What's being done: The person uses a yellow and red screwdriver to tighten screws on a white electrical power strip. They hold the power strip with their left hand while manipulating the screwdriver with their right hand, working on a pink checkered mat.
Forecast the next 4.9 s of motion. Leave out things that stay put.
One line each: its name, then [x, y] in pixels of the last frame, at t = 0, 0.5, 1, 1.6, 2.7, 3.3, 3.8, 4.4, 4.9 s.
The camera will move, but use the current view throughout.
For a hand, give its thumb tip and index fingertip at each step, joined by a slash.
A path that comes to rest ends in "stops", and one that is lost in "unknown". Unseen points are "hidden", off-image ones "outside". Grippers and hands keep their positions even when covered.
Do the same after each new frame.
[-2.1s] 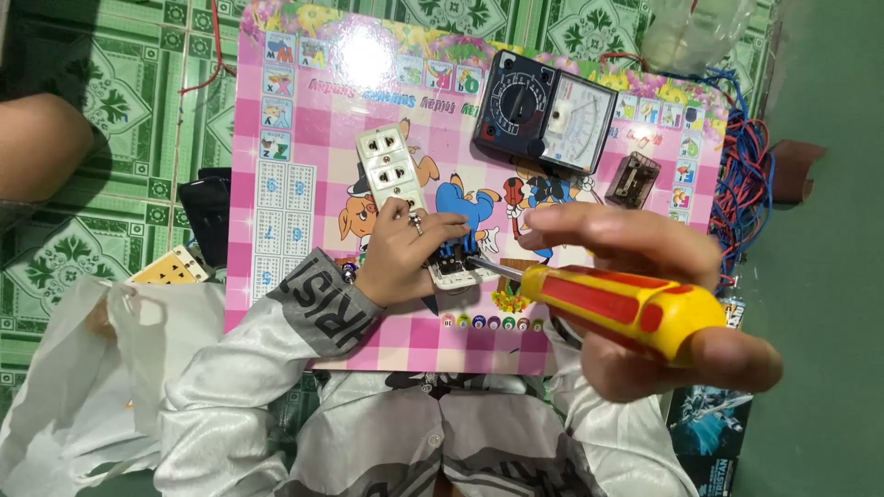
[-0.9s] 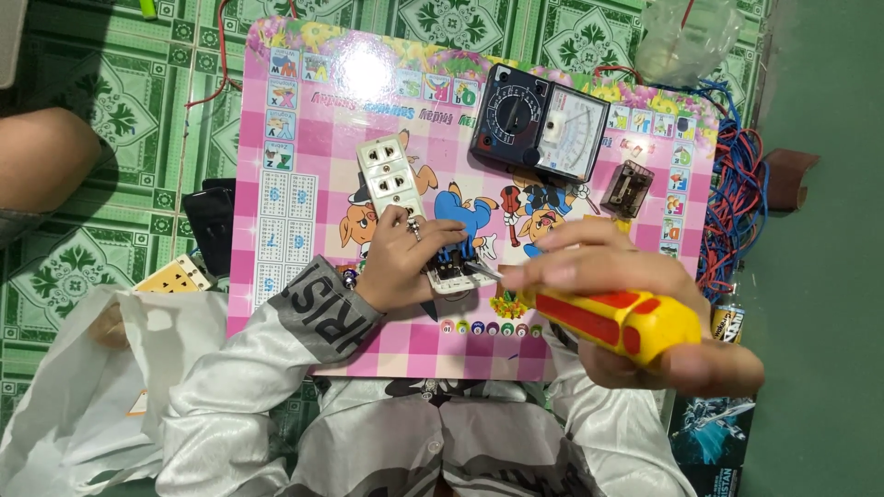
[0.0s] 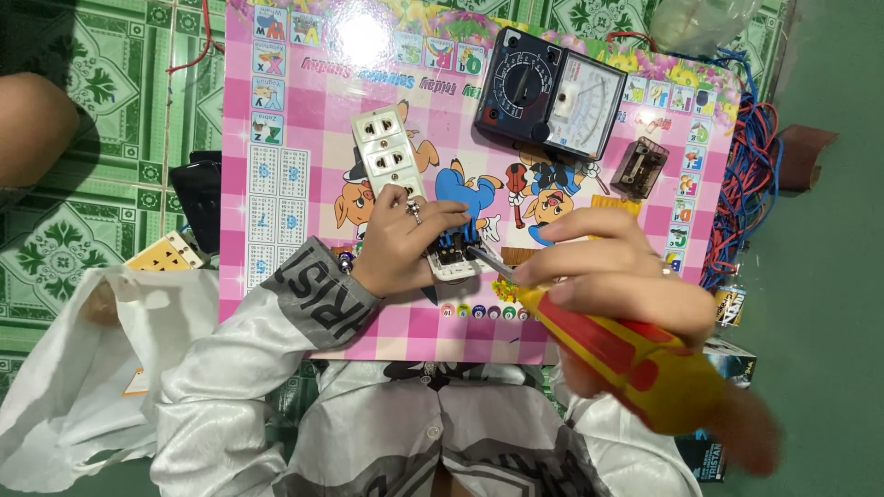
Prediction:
yellow and red screwdriver: [601, 341] [602, 333] [613, 326] [616, 316] [599, 346] [589, 353] [579, 336] [593, 367] [609, 334]
left hand: [481, 287]/[462, 217] [480, 284]/[463, 220] [480, 270]/[463, 218] [481, 286]/[461, 216] [480, 291]/[462, 220] [479, 280]/[465, 218] [477, 268]/[464, 217] stops
right hand: [571, 347]/[570, 302] [569, 370]/[572, 291] [554, 372]/[742, 391] [668, 357]/[560, 266] [691, 430]/[583, 306] [693, 424]/[577, 312] [651, 386]/[540, 291] [656, 485]/[584, 331] [686, 413]/[587, 297]

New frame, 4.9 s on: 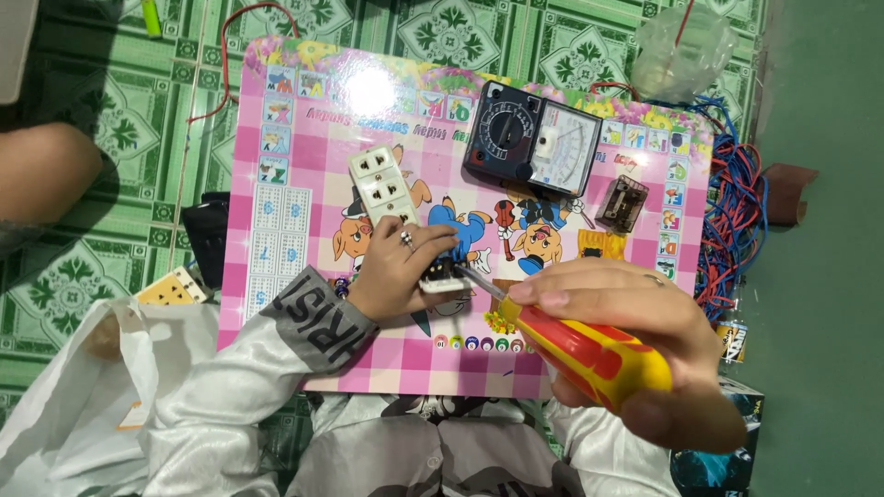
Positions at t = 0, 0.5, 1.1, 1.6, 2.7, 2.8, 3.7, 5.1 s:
yellow and red screwdriver: [566, 342] [595, 315] [590, 337] [598, 328] [572, 329] [576, 331] [595, 322] [617, 334]
open white socket panel with blue wires: [441, 271] [455, 260] [455, 259] [460, 263] [459, 264] [460, 264] [456, 258] [460, 266]
left hand: [466, 295]/[455, 239] [481, 297]/[469, 229] [463, 243]/[469, 224] [479, 285]/[473, 229] [478, 276]/[474, 228] [475, 272]/[475, 228] [475, 264]/[469, 225] [457, 241]/[473, 228]
right hand: [630, 409]/[550, 311] [592, 357]/[691, 365] [552, 357]/[628, 303] [679, 362]/[556, 307] [629, 393]/[552, 301] [603, 395]/[548, 291] [632, 380]/[566, 302] [589, 359]/[609, 292]

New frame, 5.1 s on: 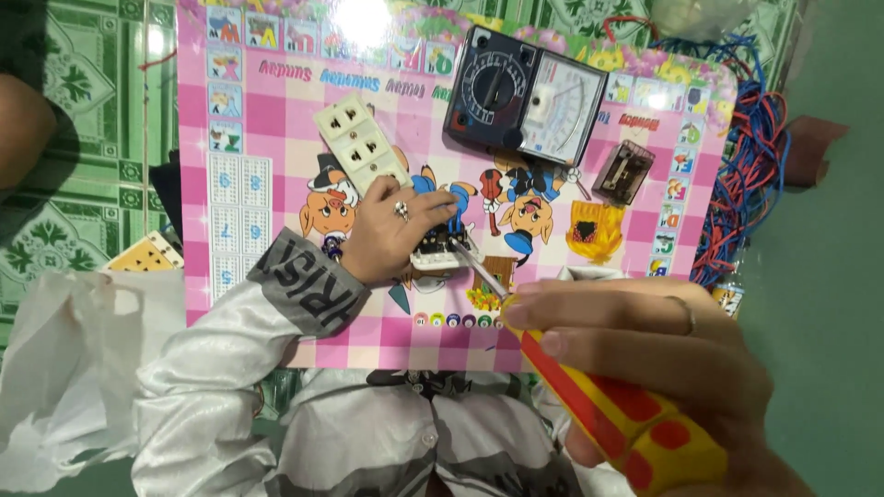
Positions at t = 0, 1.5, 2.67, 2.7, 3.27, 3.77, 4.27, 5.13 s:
yellow and red screwdriver: [583, 387] [599, 373] [547, 376] [552, 378] [518, 387] [515, 369] [533, 416] [743, 356]
white three-outlet power strip: [362, 150] [354, 153] [354, 152] [355, 153] [357, 156] [358, 155] [359, 152] [326, 114]
open white socket panel with blue wires: [438, 246] [438, 247] [438, 231] [438, 229] [437, 238] [436, 236] [438, 235] [413, 218]
left hand: [435, 218]/[453, 204] [432, 213]/[452, 205] [430, 205]/[448, 195] [425, 204]/[446, 196] [433, 213]/[449, 199] [427, 208]/[449, 200] [433, 211]/[451, 200] [417, 203]/[430, 190]
right hand: [551, 406]/[577, 340] [732, 465]/[572, 338] [523, 382]/[625, 430] [530, 385]/[627, 429] [466, 361]/[523, 367] [465, 384]/[524, 322] outside/[491, 338] [795, 421]/[867, 459]

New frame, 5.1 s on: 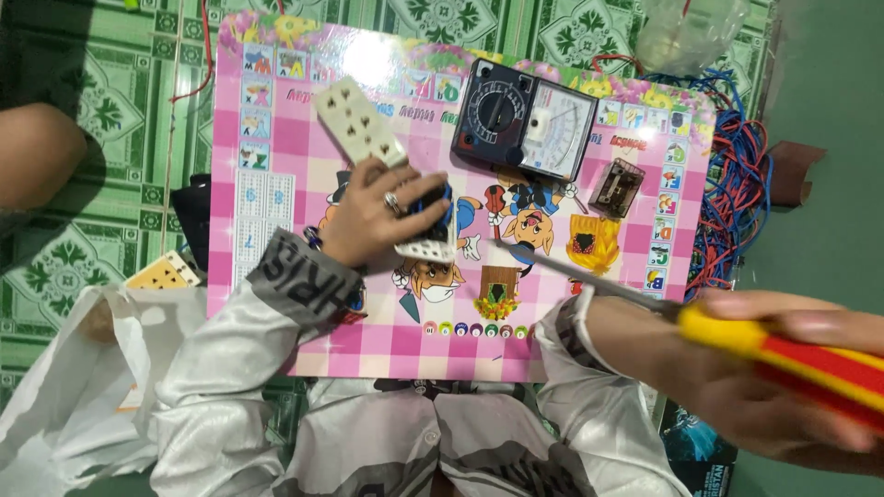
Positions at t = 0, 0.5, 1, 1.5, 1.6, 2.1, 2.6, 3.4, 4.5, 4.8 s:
yellow and red screwdriver: [739, 338] [764, 357] [651, 308] [565, 283] [561, 278] [569, 264] stops
open white socket panel with blue wires: [427, 228] [369, 215] [392, 206] [400, 188] [401, 188] [402, 200] [404, 210] [405, 209] [403, 217] [402, 222]
left hand: [431, 215]/[444, 201] [328, 173]/[312, 124] [363, 219]/[370, 168] [412, 202]/[411, 189] [407, 198]/[409, 191] [400, 201]/[402, 199] [399, 210]/[400, 209] [393, 208]/[397, 201] [400, 214]/[404, 213] [398, 217]/[401, 213]
right hand: [790, 396]/[858, 424] outside/[846, 336] [675, 314]/[800, 326] [576, 303]/[595, 288] [572, 294]/[581, 276] [443, 241]/[444, 190] [420, 230]/[415, 167] [418, 233]/[414, 173] [417, 236]/[414, 179] [418, 240]/[414, 180]

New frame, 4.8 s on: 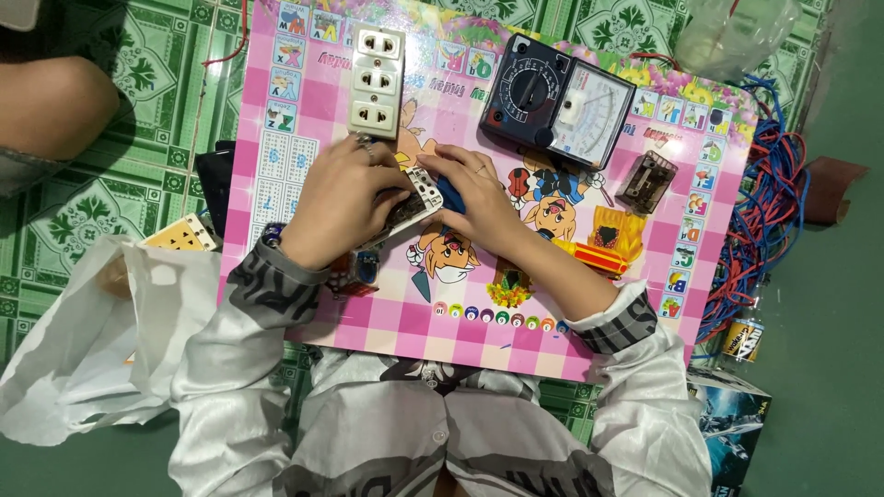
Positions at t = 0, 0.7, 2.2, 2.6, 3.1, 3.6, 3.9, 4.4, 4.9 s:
open white socket panel with blue wires: [409, 203] [404, 208] [397, 222] [390, 221] [411, 218] [440, 188] [453, 185] [452, 184] [443, 187]
left hand: [402, 194]/[407, 190] [410, 179]/[406, 176] [406, 184]/[408, 178] [409, 192]/[408, 188] [439, 177]/[433, 147] [440, 177]/[429, 153] [450, 171]/[453, 148] [461, 190]/[459, 153] [460, 196]/[451, 156]
right hand: [422, 221]/[423, 159] [427, 209]/[439, 169] [425, 220]/[432, 200] [422, 235]/[430, 214] [428, 219]/[433, 203] [453, 193]/[455, 175] [538, 103]/[548, 90] [528, 97]/[535, 89] [478, 169]/[481, 167]

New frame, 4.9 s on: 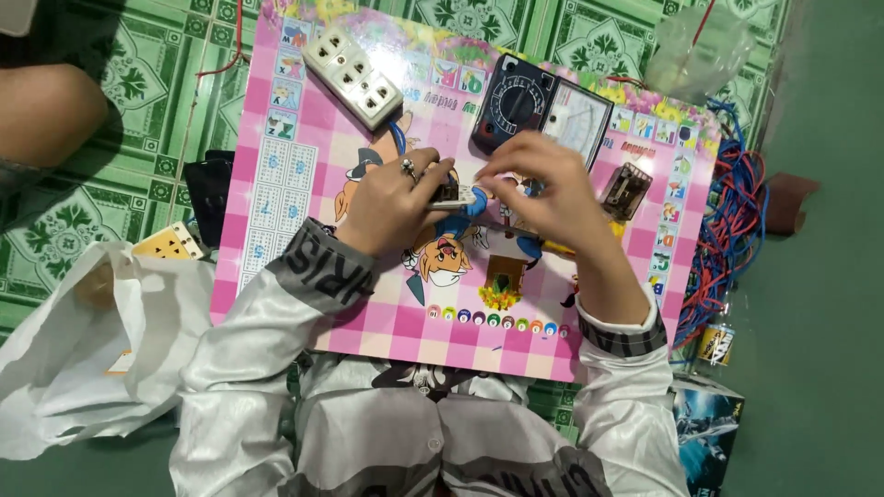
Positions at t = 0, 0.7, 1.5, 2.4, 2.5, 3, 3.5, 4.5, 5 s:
yellow and red screwdriver: [551, 246] [551, 246] [551, 246] [551, 246] [551, 246] [551, 246] [561, 261] [478, 208] [409, 208]
open white socket panel with blue wires: [443, 195] [435, 200] [436, 210] [437, 205] [435, 209] [436, 206] [436, 206] [441, 219] [447, 217]
left hand: [458, 203]/[450, 166] [457, 211]/[443, 172] [450, 219]/[441, 183] [452, 220]/[442, 181] [452, 221]/[444, 181] [448, 220]/[442, 178] [445, 219]/[436, 180] [451, 232]/[446, 197] [452, 225]/[462, 183]
right hand: [478, 177]/[480, 175] [453, 194]/[453, 193] [450, 206]/[445, 202] [444, 211]/[445, 204] [443, 209]/[443, 202] [564, 218]/[564, 197] [592, 271]/[600, 242] [454, 194]/[456, 198] [452, 196]/[460, 198]

